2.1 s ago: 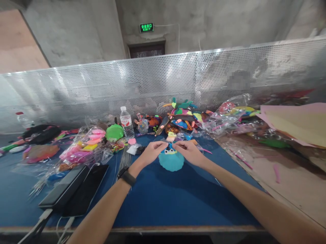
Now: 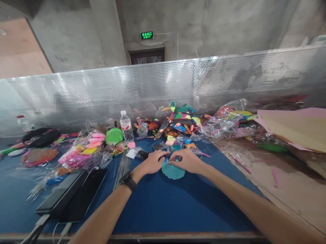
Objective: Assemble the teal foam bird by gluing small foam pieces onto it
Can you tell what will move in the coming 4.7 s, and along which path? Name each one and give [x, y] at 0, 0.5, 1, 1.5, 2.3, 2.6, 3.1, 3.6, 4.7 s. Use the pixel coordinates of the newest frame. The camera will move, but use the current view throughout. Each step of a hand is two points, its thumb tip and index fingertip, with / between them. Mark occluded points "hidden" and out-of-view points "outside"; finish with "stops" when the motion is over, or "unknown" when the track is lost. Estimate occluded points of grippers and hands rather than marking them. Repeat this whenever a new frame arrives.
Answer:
left hand: [165, 157]/[171, 154] [171, 155]/[173, 155] [171, 155]/[172, 157] [170, 155]/[171, 157] [169, 153]/[169, 155] [169, 154]/[170, 156] [170, 156]/[170, 158] [169, 153]/[169, 159] [167, 151]/[168, 160]
right hand: [171, 162]/[170, 163] [171, 157]/[169, 157] [170, 156]/[171, 157] [171, 156]/[170, 156] [172, 156]/[170, 154] [172, 156]/[170, 155] [172, 156]/[170, 154] [172, 156]/[170, 155] [175, 156]/[174, 157]

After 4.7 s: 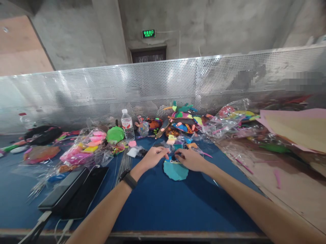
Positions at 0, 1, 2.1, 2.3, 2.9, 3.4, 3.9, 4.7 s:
left hand: [169, 150]/[169, 160] [171, 153]/[170, 158] [173, 155]/[173, 159] [172, 155]/[172, 157] [168, 152]/[169, 158] [165, 154]/[163, 159] unknown

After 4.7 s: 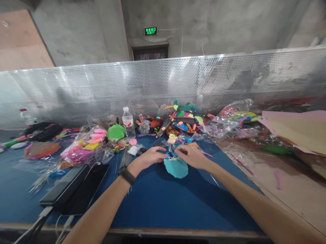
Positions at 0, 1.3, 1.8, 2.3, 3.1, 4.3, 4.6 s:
teal foam bird: [176, 167] [175, 160] stops
left hand: [170, 157]/[168, 152] [172, 156]/[171, 151] [170, 156]/[171, 150] [170, 154]/[171, 150] stops
right hand: [176, 151]/[178, 157] [175, 157]/[175, 158] [175, 158]/[174, 158] [175, 158]/[173, 157] [174, 155]/[174, 156] stops

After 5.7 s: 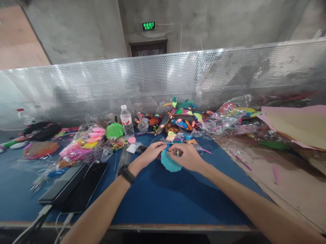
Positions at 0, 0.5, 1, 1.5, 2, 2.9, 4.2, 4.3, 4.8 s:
left hand: [168, 146]/[170, 147] [170, 148]/[170, 147] [170, 149]/[170, 148] [169, 148]/[169, 146] [169, 148]/[169, 146] [169, 151]/[169, 146] stops
right hand: [170, 154]/[170, 154] [170, 154]/[170, 155] [170, 155]/[171, 156] [172, 155]/[171, 155] [169, 155]/[169, 155] [172, 154]/[171, 155] [173, 148]/[173, 150] stops

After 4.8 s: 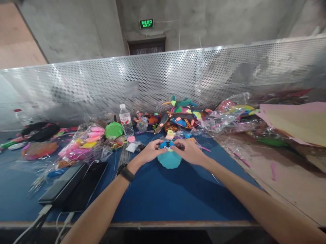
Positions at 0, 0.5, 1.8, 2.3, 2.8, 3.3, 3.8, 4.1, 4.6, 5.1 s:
small clear bag of black pieces: [140, 147] [140, 147] [140, 147] [140, 147] [140, 147] [144, 147] [153, 143] [162, 145] stops
left hand: [169, 150]/[168, 146] [167, 145]/[168, 145] [167, 147]/[168, 147] [166, 147]/[167, 147] [167, 150]/[168, 153] [144, 144]/[140, 144] [152, 149]/[156, 142] [160, 145]/[165, 141] [167, 144]/[165, 140] [166, 144]/[166, 142]
right hand: [173, 147]/[173, 148] [172, 147]/[174, 148] [172, 147]/[172, 149] [172, 147]/[173, 149] [171, 150]/[172, 151] [171, 152]/[174, 156] [172, 152]/[173, 153] [170, 148]/[168, 145] [171, 144]/[171, 149] [172, 143]/[173, 148]

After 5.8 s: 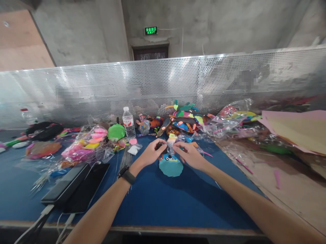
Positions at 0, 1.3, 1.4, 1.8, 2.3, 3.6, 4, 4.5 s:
left hand: [167, 146]/[167, 145] [169, 147]/[169, 145] [169, 147]/[168, 144] [175, 152]/[171, 158] [170, 152]/[168, 158] [171, 151]/[167, 157] [174, 152]/[172, 148] [171, 150]/[172, 145]
right hand: [174, 148]/[173, 151] [173, 148]/[175, 155] [173, 149]/[176, 157] [174, 151]/[175, 155] [174, 154]/[176, 158] [177, 149]/[179, 153] [177, 147]/[175, 148] [176, 147]/[173, 147]

